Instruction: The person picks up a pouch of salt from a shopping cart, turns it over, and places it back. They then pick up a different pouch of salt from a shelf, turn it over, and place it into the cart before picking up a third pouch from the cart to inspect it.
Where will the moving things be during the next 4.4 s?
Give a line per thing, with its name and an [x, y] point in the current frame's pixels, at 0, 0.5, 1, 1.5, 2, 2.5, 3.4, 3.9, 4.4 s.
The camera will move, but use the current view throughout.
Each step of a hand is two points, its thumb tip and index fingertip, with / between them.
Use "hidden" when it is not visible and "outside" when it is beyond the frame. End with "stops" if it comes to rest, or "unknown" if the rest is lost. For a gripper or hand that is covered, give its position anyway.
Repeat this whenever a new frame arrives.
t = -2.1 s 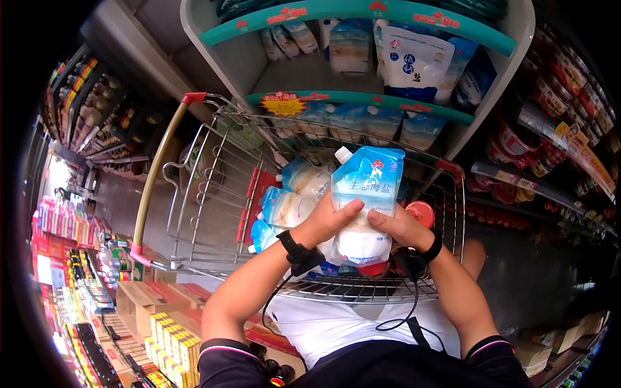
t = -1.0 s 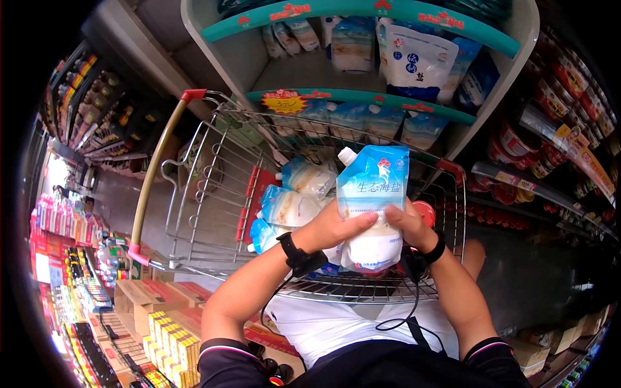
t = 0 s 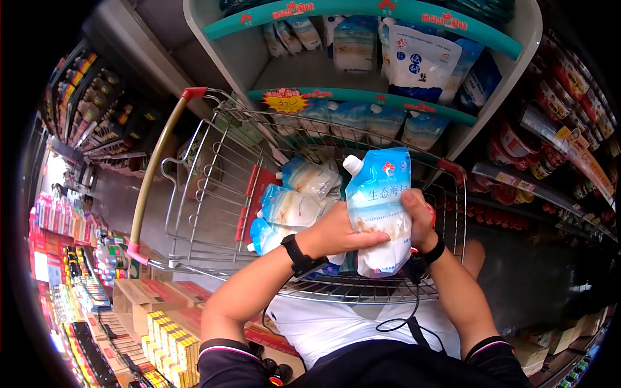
blue and white spouted salt pouch: [380, 210] [377, 211] [377, 207] [380, 210] [378, 212] [369, 199] [373, 195] [375, 194] [383, 189]
left hand: [385, 239]/[389, 212] [372, 199]/[376, 199] [371, 200]/[378, 198] [376, 206]/[377, 204] [371, 199]/[373, 195] [346, 166]/[364, 173] [368, 188]/[374, 183] [367, 185]/[372, 185] [376, 201]/[383, 198]
right hand: [404, 193]/[381, 198] [395, 192]/[379, 197] [390, 197]/[378, 198] [391, 192]/[382, 192] [390, 191]/[378, 192] [371, 209]/[363, 203] [380, 197]/[370, 194] [381, 197]/[371, 193] [396, 189]/[382, 184]

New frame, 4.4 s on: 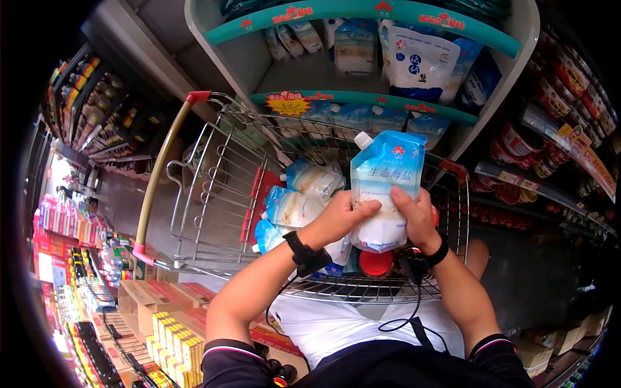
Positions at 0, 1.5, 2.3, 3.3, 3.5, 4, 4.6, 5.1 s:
blue and white spouted salt pouch: [384, 189] [388, 175] [374, 162] [395, 174] [396, 177] [390, 183] [382, 183] [370, 175]
left hand: [377, 201]/[384, 198] [383, 214]/[377, 191] [365, 191]/[355, 173] [383, 204]/[380, 182] [378, 199]/[373, 176] [383, 204]/[372, 174] [383, 203]/[377, 178] [374, 194]/[360, 172]
right hand: [397, 189]/[383, 185] [392, 185]/[395, 168] [370, 196]/[386, 167] [394, 178]/[399, 166] [402, 174]/[398, 165] [402, 181]/[387, 172] [393, 185]/[379, 175] [387, 180]/[377, 178]

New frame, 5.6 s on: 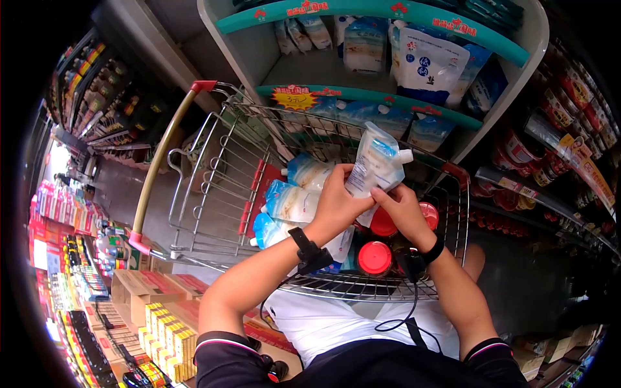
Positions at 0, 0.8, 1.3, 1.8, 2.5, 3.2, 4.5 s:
blue and white spouted salt pouch: [376, 171] [377, 181] [378, 184] [382, 183] [356, 171] [367, 172] [380, 175]
left hand: [374, 195]/[355, 169] [373, 185]/[361, 163] [368, 178]/[360, 165] [372, 179]/[377, 180] [348, 166]/[353, 171] [351, 168]/[360, 171] [372, 179]/[374, 171]
right hand: [376, 190]/[373, 185] [384, 189]/[375, 185] [387, 188]/[376, 184] [394, 183]/[383, 180] [385, 185]/[389, 172] [381, 193]/[387, 179] [390, 180]/[393, 171]

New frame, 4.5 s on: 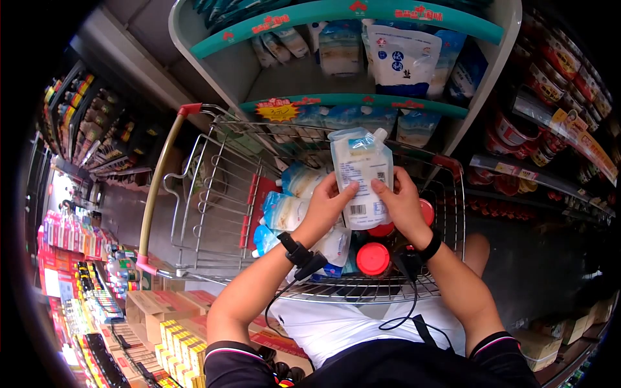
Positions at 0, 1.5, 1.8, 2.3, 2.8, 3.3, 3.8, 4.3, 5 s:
blue and white spouted salt pouch: [364, 178] [356, 166] [357, 165] [363, 160] [368, 179] [360, 179] [362, 183] [357, 190] [361, 200]
left hand: [355, 183]/[358, 174] [366, 198]/[363, 181] [367, 202]/[363, 182] [363, 199]/[358, 179] [357, 198]/[357, 172] [347, 176]/[348, 174] [352, 182]/[349, 174] [347, 178]/[350, 173] [341, 171]/[347, 178]
right hand: [375, 182]/[379, 172] [372, 188]/[374, 179] [373, 189]/[375, 180] [372, 188]/[376, 175] [367, 195]/[370, 178] [370, 189]/[368, 179] [372, 184]/[369, 176] [363, 192]/[364, 179] [366, 190]/[366, 180]

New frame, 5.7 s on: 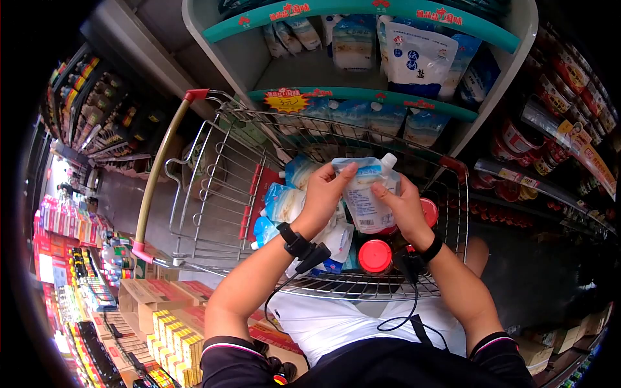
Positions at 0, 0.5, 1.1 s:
right hand: [376, 186]/[377, 176] [386, 177]/[379, 168] [386, 179]/[375, 177]

